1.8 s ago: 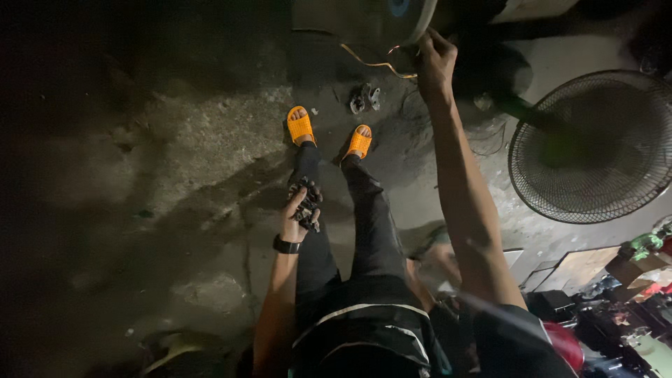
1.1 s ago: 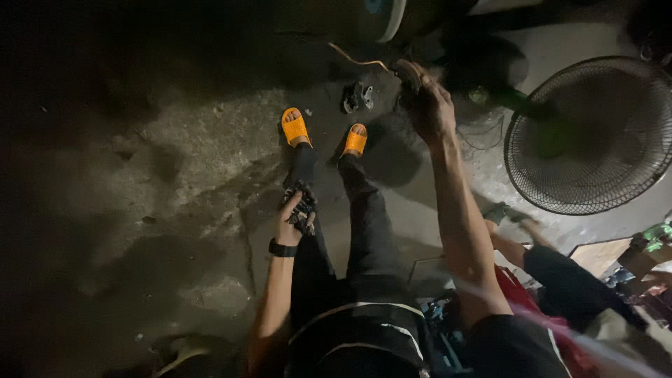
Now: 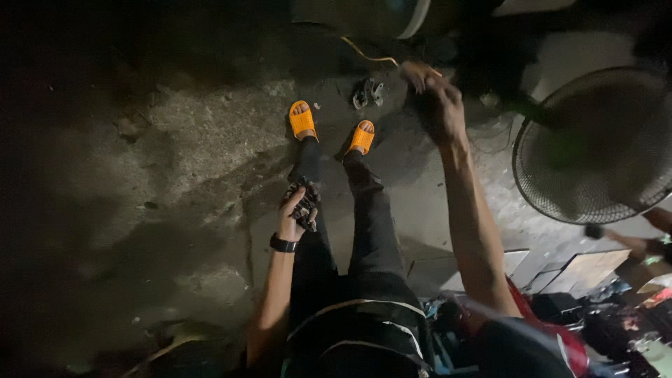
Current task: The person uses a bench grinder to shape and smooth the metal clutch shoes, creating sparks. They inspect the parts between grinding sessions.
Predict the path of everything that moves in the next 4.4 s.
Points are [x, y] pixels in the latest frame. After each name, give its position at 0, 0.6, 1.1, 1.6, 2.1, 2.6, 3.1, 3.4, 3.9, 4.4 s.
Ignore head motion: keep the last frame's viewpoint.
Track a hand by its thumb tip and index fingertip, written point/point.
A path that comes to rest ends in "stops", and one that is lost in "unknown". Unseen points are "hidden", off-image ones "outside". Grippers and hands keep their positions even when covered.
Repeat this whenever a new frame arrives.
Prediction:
bunch of metal clutch shoes: [303, 205] [307, 200] [331, 158] [340, 161] [336, 161] [323, 169] [310, 166] [303, 168] stops
curved metal clutch shoe: [415, 76] [392, 129] [338, 186] [341, 192] hidden hidden hidden hidden hidden hidden
curved metal clutch shoe: hidden hidden hidden hidden [376, 168] [379, 142] [418, 36] [420, 30] [420, 37] [423, 43]
left hand: [304, 193]/[310, 194] [295, 188]/[308, 186] [298, 159]/[322, 172] [349, 184]/[348, 176] [350, 184]/[348, 175] [328, 183]/[318, 164] [311, 178]/[316, 157] [304, 181]/[306, 158] stops
right hand: [428, 81]/[413, 69] [407, 133]/[391, 117] [342, 207]/[345, 185] [351, 191]/[352, 180] [378, 179]/[379, 169] [383, 144]/[376, 147] [418, 39]/[417, 31] [407, 19]/[411, 29] [414, 23]/[425, 43] [423, 41]/[425, 56]

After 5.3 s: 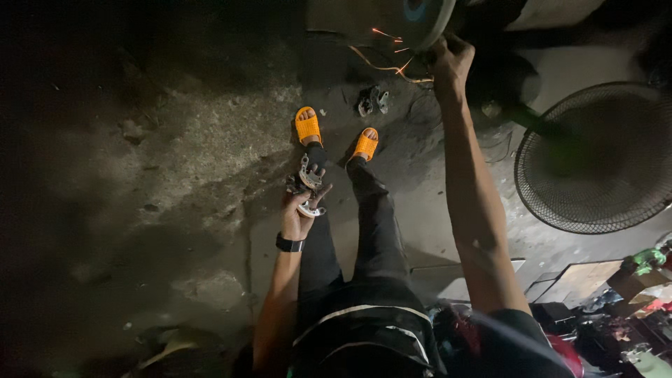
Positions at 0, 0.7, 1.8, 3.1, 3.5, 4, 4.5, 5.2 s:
bunch of metal clutch shoes: [309, 185] [320, 189] [357, 175] [324, 175] [319, 178] [324, 179] [319, 183] [318, 183]
curved metal clutch shoe: [433, 50] [431, 107] [398, 174] hidden hidden hidden hidden hidden
curved metal clutch shoe: hidden hidden hidden [432, 45] [433, 47] [439, 53] [444, 61] [438, 47]
left hand: [309, 197]/[307, 172] [322, 195]/[321, 184] [377, 199]/[369, 186] [325, 182]/[313, 178] [321, 182]/[317, 177] [328, 184]/[320, 172] [319, 182]/[323, 167] [318, 186]/[317, 174]
right hand: [433, 33]/[432, 49] [439, 110]/[429, 109] [401, 176]/[412, 176] [427, 36]/[425, 27] [431, 36]/[427, 49] [441, 55]/[435, 40] [449, 66]/[437, 58] [436, 37]/[428, 28]

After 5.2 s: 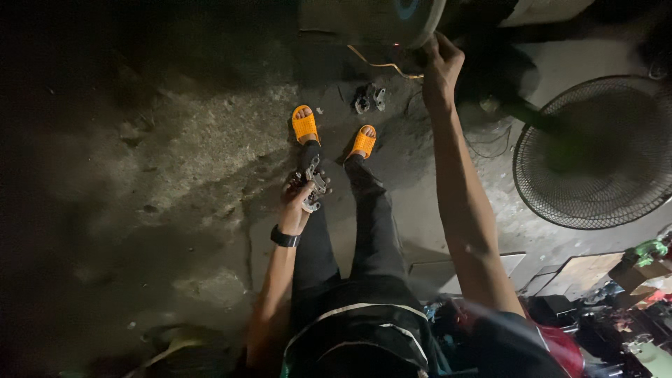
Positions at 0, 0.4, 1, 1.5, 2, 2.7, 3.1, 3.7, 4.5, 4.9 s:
bunch of metal clutch shoes: [312, 186] [314, 186] [309, 191] [312, 189] [331, 179] [358, 171] [349, 183] [316, 186] [314, 189] [321, 191]
curved metal clutch shoe: [428, 48] [426, 54] [429, 45] [426, 54] [408, 137] hidden hidden hidden hidden hidden
curved metal clutch shoe: hidden hidden hidden hidden hidden [396, 183] [428, 94] [429, 45] [431, 47] [430, 83]
left hand: [312, 189]/[311, 177] [317, 190]/[315, 179] [312, 195]/[311, 189] [315, 194]/[314, 176] [326, 192]/[326, 185] [371, 183]/[350, 167] [368, 185]/[350, 160] [325, 191]/[325, 170] [320, 194]/[320, 174] [327, 196]/[327, 175]
right hand: [426, 39]/[419, 29] [431, 51]/[425, 36] [425, 33]/[418, 31] [437, 56]/[431, 40] [424, 141]/[409, 130] [377, 182]/[388, 170] [428, 94]/[426, 88] [418, 29]/[412, 36] [428, 40]/[418, 43] [442, 85]/[429, 87]

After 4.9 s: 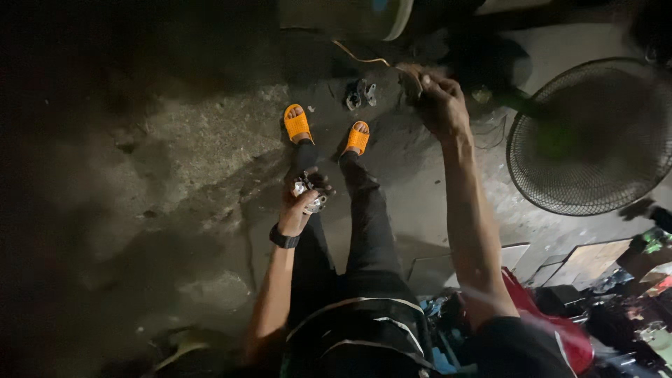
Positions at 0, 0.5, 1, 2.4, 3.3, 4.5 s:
bunch of metal clutch shoes: [311, 191] [302, 195] [300, 194] [301, 194] [369, 180] [306, 182]
curved metal clutch shoe: [410, 80] [410, 41] [411, 41] [404, 50] [390, 179] hidden
left hand: [317, 195]/[316, 175] [307, 197]/[307, 179] [307, 198]/[306, 179] [308, 197]/[307, 180] [376, 179]/[369, 171] [319, 184]/[311, 185]
right hand: [421, 81]/[409, 84] [396, 29]/[397, 42] [402, 31]/[395, 33] [410, 47]/[399, 36] [388, 173]/[385, 169] [402, 34]/[397, 25]

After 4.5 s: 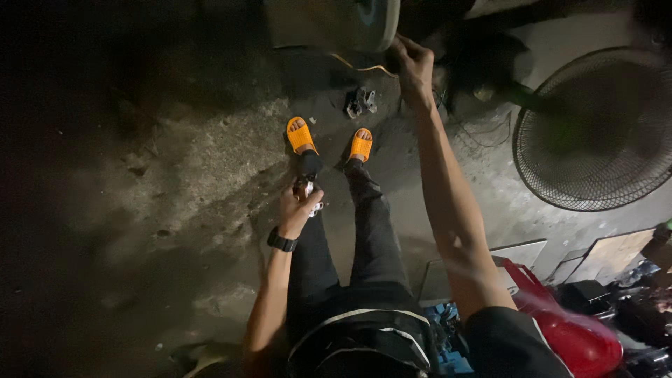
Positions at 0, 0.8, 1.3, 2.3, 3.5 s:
bunch of metal clutch shoes: [308, 194] [307, 197] [310, 198] [308, 206] [347, 183]
curved metal clutch shoe: [396, 50] [400, 53] [411, 88] [397, 55] [369, 203]
left hand: [321, 195]/[314, 197] [321, 198]/[315, 187] [329, 200]/[316, 187] [321, 207]/[317, 202] [335, 188]/[334, 173]
right hand: [391, 42]/[387, 34] [404, 52]/[397, 39] [419, 93]/[416, 90] [400, 54]/[396, 40] [373, 223]/[378, 202]

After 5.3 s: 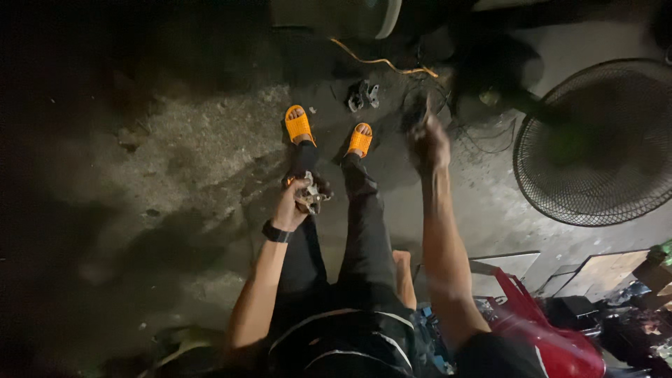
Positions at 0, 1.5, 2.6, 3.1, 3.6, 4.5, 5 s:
bunch of metal clutch shoes: [310, 193] [301, 194] [297, 196] [300, 198] [300, 198] [303, 196] [324, 195]
curved metal clutch shoe: [418, 113] [402, 42] [404, 37] [404, 42] [411, 76] [406, 34] [388, 105]
left hand: [310, 190]/[303, 191] [300, 188]/[304, 187] [293, 190]/[297, 189] [297, 192]/[303, 189] [308, 195]/[308, 196] [319, 198]/[315, 191] [338, 194]/[329, 183]
right hand: [423, 118]/[419, 118] [404, 38]/[402, 24] [399, 24]/[391, 30] [404, 34]/[399, 23] [422, 78]/[410, 73] [402, 27]/[402, 13] [399, 101]/[394, 86]

